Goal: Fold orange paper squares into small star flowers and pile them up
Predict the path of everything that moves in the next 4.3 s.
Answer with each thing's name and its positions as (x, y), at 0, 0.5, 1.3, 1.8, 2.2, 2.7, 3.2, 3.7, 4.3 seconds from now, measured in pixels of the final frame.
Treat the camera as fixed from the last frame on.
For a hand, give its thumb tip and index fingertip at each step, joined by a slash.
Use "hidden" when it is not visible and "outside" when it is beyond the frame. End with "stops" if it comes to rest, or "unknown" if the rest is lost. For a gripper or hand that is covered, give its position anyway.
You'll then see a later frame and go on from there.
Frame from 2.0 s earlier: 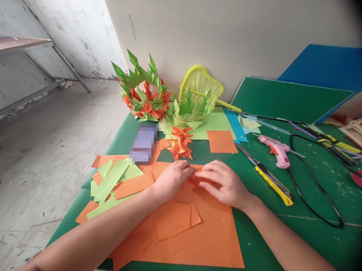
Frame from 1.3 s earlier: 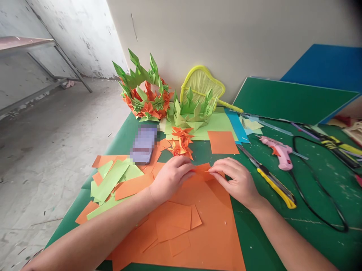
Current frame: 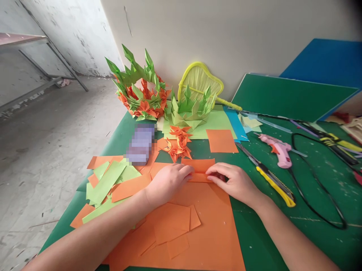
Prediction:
left hand: (192, 176)/(191, 178) (190, 175)/(189, 181) (189, 175)/(188, 183) (184, 184)/(194, 183) (183, 183)/(195, 179) (189, 182)/(195, 180) (181, 188)/(187, 188) (183, 187)/(187, 187) (192, 190)/(200, 190)
right hand: (211, 176)/(208, 178) (209, 174)/(205, 178) (210, 174)/(205, 179) (209, 174)/(205, 178) (208, 175)/(204, 179) (211, 184)/(212, 188) (218, 181)/(227, 190) (213, 178)/(221, 187) (208, 168)/(202, 158)

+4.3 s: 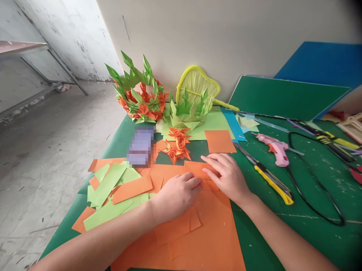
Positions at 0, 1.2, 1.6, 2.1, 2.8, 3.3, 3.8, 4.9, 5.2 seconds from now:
left hand: (192, 190)/(199, 190) (193, 186)/(198, 190) (191, 188)/(199, 189) (190, 188)/(200, 189) (188, 192)/(196, 189) (190, 201)/(194, 189) (187, 198)/(191, 193) (196, 183)/(195, 187) (196, 182)/(197, 179)
right hand: (207, 168)/(200, 159) (208, 178)/(206, 183) (208, 178)/(206, 183) (208, 180)/(203, 182) (213, 179)/(201, 176) (208, 178)/(202, 179) (212, 177)/(200, 175) (217, 172)/(208, 169) (208, 177)/(210, 177)

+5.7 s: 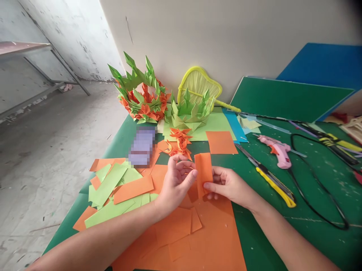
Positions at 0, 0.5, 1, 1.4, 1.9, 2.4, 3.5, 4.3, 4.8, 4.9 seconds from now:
orange paper square with creases: (204, 175) (199, 185) (198, 186) (199, 186) (200, 189) (198, 183) (186, 165) (198, 175) (191, 167) (193, 168)
left hand: (196, 171)/(186, 163) (199, 174)/(191, 168) (199, 177)/(201, 170) (199, 177)/(205, 177) (201, 178)/(208, 175) (198, 173)/(202, 168) (187, 160)/(183, 149) (203, 180)/(198, 156) (194, 168)/(189, 149) (196, 169)/(190, 150)
right hand: (203, 184)/(202, 181) (205, 177)/(205, 181) (202, 178)/(209, 185) (201, 178)/(209, 185) (208, 171)/(215, 181) (199, 181)/(208, 188) (197, 193)/(202, 205) (208, 180)/(198, 180) (210, 202)/(208, 211) (213, 188)/(203, 183)

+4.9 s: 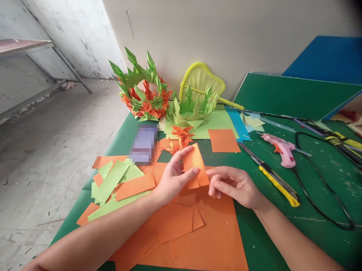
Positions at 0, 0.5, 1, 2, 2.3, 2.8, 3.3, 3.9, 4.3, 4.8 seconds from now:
orange paper square with creases: (195, 166) (200, 172) (205, 168) (206, 164) (206, 163) (205, 164) (205, 163) (205, 162) (198, 171) (202, 178)
left hand: (197, 167)/(192, 148) (202, 176)/(200, 153) (206, 187)/(204, 158) (199, 172)/(200, 173) (201, 175)/(195, 176) (202, 176)/(194, 177) (199, 174)/(195, 174) (199, 173)/(192, 175) (201, 175)/(192, 160) (201, 176)/(201, 171)
right hand: (215, 186)/(205, 181) (210, 178)/(200, 174) (211, 172)/(207, 172) (210, 172)/(209, 171) (211, 171)/(215, 178) (209, 173)/(216, 178) (209, 172)/(217, 178) (210, 171)/(215, 172) (206, 176)/(209, 177) (208, 172)/(206, 168)

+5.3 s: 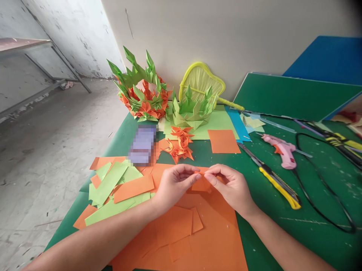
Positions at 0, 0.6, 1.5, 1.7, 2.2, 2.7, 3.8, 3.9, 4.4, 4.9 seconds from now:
orange paper square with creases: (201, 180) (201, 180) (200, 178) (200, 178) (197, 173) (202, 176) (203, 172) (203, 171) (203, 172) (203, 179)
left hand: (202, 176)/(198, 174) (201, 177)/(198, 178) (196, 169)/(191, 172) (195, 167)/(191, 172) (191, 164)/(188, 167) (190, 163)/(201, 161) (201, 175)/(197, 169) (200, 174)/(197, 169) (202, 175)/(198, 170) (200, 171)/(196, 176)
right hand: (207, 175)/(207, 180) (207, 176)/(209, 181) (208, 172)/(210, 177) (207, 172)/(211, 178) (204, 174)/(208, 180) (209, 175)/(212, 174) (217, 165)/(221, 166) (218, 165)/(223, 162) (214, 167)/(220, 155) (209, 172)/(213, 157)

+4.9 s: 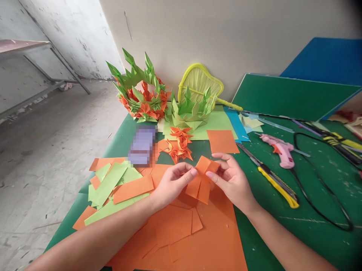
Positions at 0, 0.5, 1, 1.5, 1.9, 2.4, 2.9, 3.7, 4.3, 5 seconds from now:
orange paper square with creases: (202, 179) (201, 181) (204, 185) (206, 187) (201, 186) (201, 185) (200, 189) (204, 184) (198, 166) (202, 168)
left hand: (199, 171)/(195, 176) (196, 171)/(190, 170) (195, 172)/(195, 176) (196, 176)/(202, 183) (197, 174)/(194, 167) (198, 174)/(195, 168) (199, 176)/(193, 179) (199, 176)/(197, 169) (194, 170)/(196, 159) (203, 182)/(203, 164)
right hand: (208, 172)/(212, 157) (207, 172)/(201, 169) (213, 176)/(205, 179) (213, 176)/(212, 185) (214, 172)/(207, 168) (205, 173)/(206, 178) (203, 177)/(202, 178) (209, 171)/(208, 173) (207, 178)/(200, 172) (205, 176)/(200, 176)

